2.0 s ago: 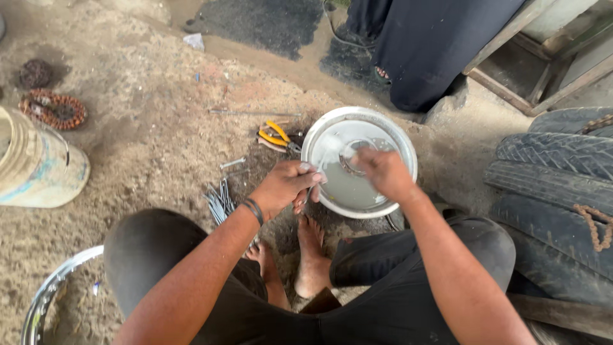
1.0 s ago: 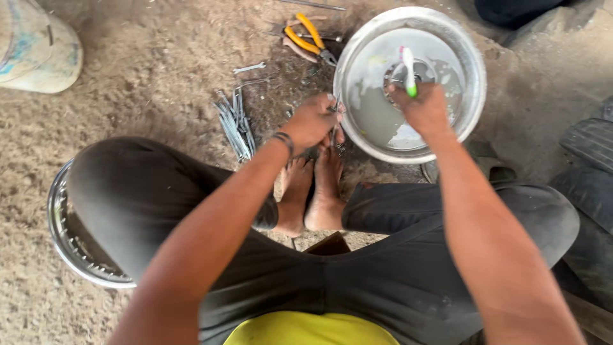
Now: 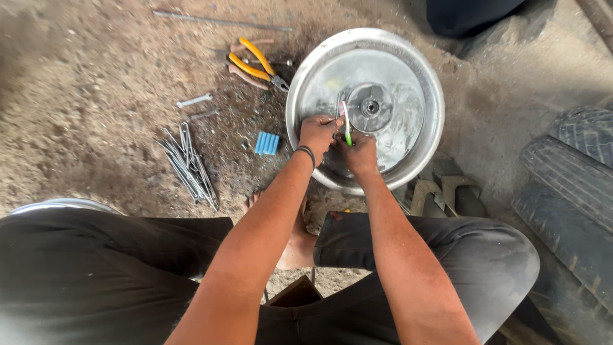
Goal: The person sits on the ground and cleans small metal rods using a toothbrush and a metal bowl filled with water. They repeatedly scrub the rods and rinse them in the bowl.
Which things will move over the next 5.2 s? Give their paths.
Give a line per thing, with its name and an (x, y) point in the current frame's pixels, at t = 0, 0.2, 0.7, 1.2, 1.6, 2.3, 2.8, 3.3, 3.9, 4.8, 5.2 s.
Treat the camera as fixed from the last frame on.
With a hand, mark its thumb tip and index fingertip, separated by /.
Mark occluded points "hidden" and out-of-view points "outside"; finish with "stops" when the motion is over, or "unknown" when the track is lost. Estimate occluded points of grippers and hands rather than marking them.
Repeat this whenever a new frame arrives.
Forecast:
green and white toothbrush: (347, 125) (352, 123) (341, 134) (349, 132) (360, 129) (373, 142) (361, 133) (371, 126) (390, 149) (362, 144) (344, 151)
thin metal spoke: (338, 113) (331, 116) (321, 126) (283, 139) hidden hidden (138, 201) stops
thin metal spoke: hidden hidden hidden hidden hidden hidden hidden hidden hidden (311, 152) (272, 135)
left hand: (341, 122)/(341, 124) (337, 115)/(337, 114) (326, 120)/(326, 119) (295, 131)/(295, 128) (196, 164)/(185, 163) (233, 133)/(228, 133) (247, 155)/(247, 145) (254, 139)/(256, 140) (305, 123)/(299, 117) (315, 138)/(314, 145) (252, 126)/(256, 127)
right hand: (338, 139)/(338, 140) (340, 138)/(338, 140) (347, 154)/(351, 142) (354, 155)/(359, 149) (361, 152)/(370, 148) (363, 163)/(366, 164) (359, 156)/(366, 150) (371, 144)/(375, 143) (373, 173)/(379, 160) (351, 162)/(361, 158) (349, 160)/(354, 157)

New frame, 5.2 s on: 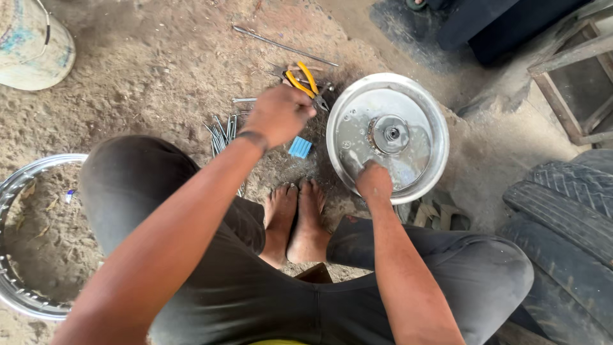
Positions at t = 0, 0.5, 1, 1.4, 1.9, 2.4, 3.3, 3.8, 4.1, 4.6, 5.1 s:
green and white toothbrush: (357, 161) (293, 160) (304, 168) (283, 177) (403, 138) (356, 150) (373, 140) (371, 139) (365, 141) (373, 142) (375, 147)
thin metal spoke: (317, 125) (280, 47) (292, 65) (289, 98) (328, 131) (322, 146) (336, 141) (334, 139) (330, 141) (334, 143) (335, 148)
left hand: (310, 110)/(311, 113) (289, 82)/(288, 57) (280, 93)/(286, 70) (281, 106)/(289, 106) (321, 140)/(325, 144) (325, 152)/(322, 159) (324, 145)/(323, 142) (324, 146)/(320, 147) (324, 145)/(317, 146) (324, 146)/(318, 144) (327, 149)/(321, 149)
right hand: (361, 169)/(364, 168) (284, 163)/(299, 159) (299, 173)/(313, 174) (287, 180)/(290, 174) (404, 149)/(413, 148) (375, 155)/(377, 148) (377, 150)/(380, 141) (374, 150)/(375, 145) (370, 152)/(373, 149) (376, 153)/(376, 147) (377, 152)/(380, 150)

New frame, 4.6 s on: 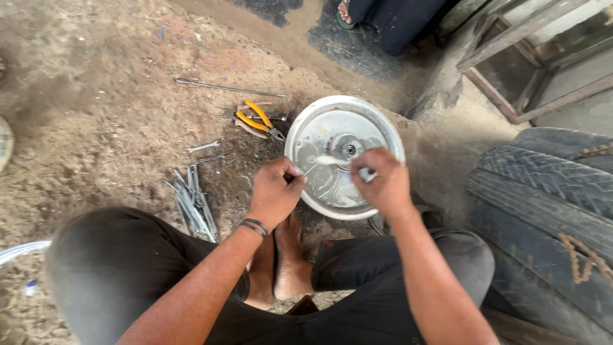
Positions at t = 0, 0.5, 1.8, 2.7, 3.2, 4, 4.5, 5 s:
green and white toothbrush: (345, 164) (348, 167) (355, 164) (354, 164) (350, 161) (354, 152) (357, 159) (361, 158)
thin metal spoke: (309, 171) (312, 175) (318, 172) (320, 172) (317, 168) (320, 165) stops
left hand: (301, 175)/(294, 175) (304, 178)/(298, 179) (307, 176)/(302, 176) stops
right hand: (350, 173)/(349, 168) (351, 171)/(354, 169) (363, 171)/(368, 168) (359, 169)/(362, 165) (353, 165)/(356, 162) (357, 159)/(361, 157) (358, 165)/(362, 163) (362, 160)/(365, 159)

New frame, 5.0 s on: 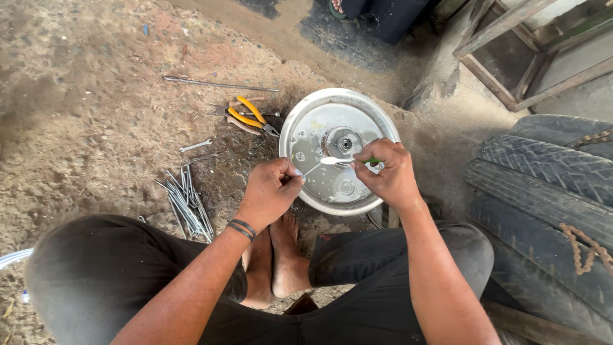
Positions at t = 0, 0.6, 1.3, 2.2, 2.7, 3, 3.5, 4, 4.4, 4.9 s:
green and white toothbrush: (349, 161) (328, 171) (339, 159) (319, 167) (317, 167) (324, 165) (315, 167) (312, 167) (319, 158) (323, 154)
thin metal spoke: (309, 171) (296, 179) (300, 163) (291, 166) (290, 165) (292, 165) (287, 168) (283, 166) (288, 161) (294, 159)
left hand: (298, 179)/(293, 180) (288, 181)/(280, 185) (292, 173)/(285, 176) (295, 169)/(295, 177) (298, 167)/(297, 177) (294, 167)/(297, 179) (291, 169)/(289, 176) (286, 168)/(278, 174) (285, 169)/(277, 172) (288, 167)/(287, 175)
right hand: (350, 163)/(352, 161) (334, 178)/(336, 174) (342, 165)/(344, 164) (331, 167)/(334, 170) (327, 171)/(332, 171) (333, 167)/(337, 168) (328, 172)/(331, 170) (326, 172)/(329, 171) (321, 170)/(324, 170) (326, 163)/(328, 167)

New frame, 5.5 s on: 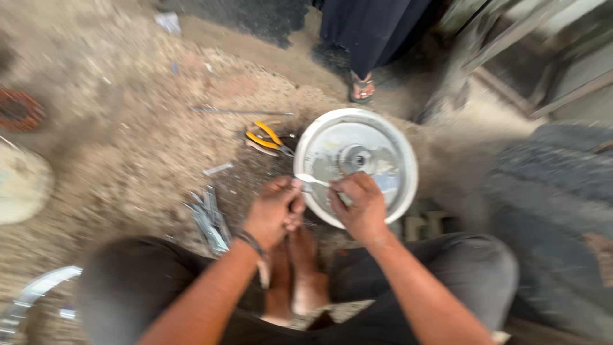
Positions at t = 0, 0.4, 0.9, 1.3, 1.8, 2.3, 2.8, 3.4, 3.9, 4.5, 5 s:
green and white toothbrush: (324, 183) (338, 179) (332, 182) (333, 190) (348, 171) (360, 163) (355, 173) (357, 170) (337, 186) (344, 183) (352, 180)
thin metal spoke: (296, 189) (317, 200) (318, 198) (326, 167) (322, 176) (324, 176) (320, 178) (321, 177) (328, 174) (329, 173) (325, 182)
left hand: (300, 183)/(302, 192) (316, 200)/(312, 205) (314, 187)/(316, 190) (310, 193)/(317, 195) (311, 190)/(315, 196) (308, 193)/(313, 199) (310, 191)/(316, 196) (307, 192)/(313, 197) (307, 191)/(311, 193) stops
right hand: (335, 185)/(339, 185) (335, 188)/(341, 185) (324, 200)/(323, 201) (344, 195)/(341, 186) (352, 181)/(352, 178) (358, 172)/(359, 171) (359, 178)/(361, 176) (356, 179)/(357, 176) (346, 190)/(346, 188) (349, 187)/(349, 184) (355, 187)/(355, 185)

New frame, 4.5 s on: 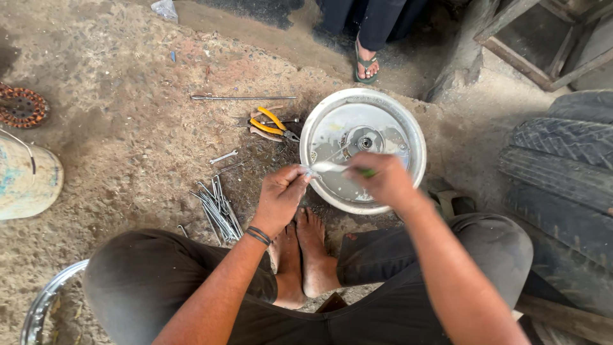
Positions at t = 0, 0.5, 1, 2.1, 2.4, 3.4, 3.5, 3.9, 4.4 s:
green and white toothbrush: (343, 169) (351, 166) (373, 161) (349, 167) (345, 169) (386, 143) (376, 151) (354, 164) (345, 172)
right hand: (349, 172)/(348, 170) (355, 173)/(354, 170) (367, 167)/(367, 165) (358, 173)/(361, 167) (358, 174)/(363, 168) (384, 150)/(386, 143) (379, 157)/(380, 151) (362, 168)/(364, 166) (355, 174)/(359, 170)

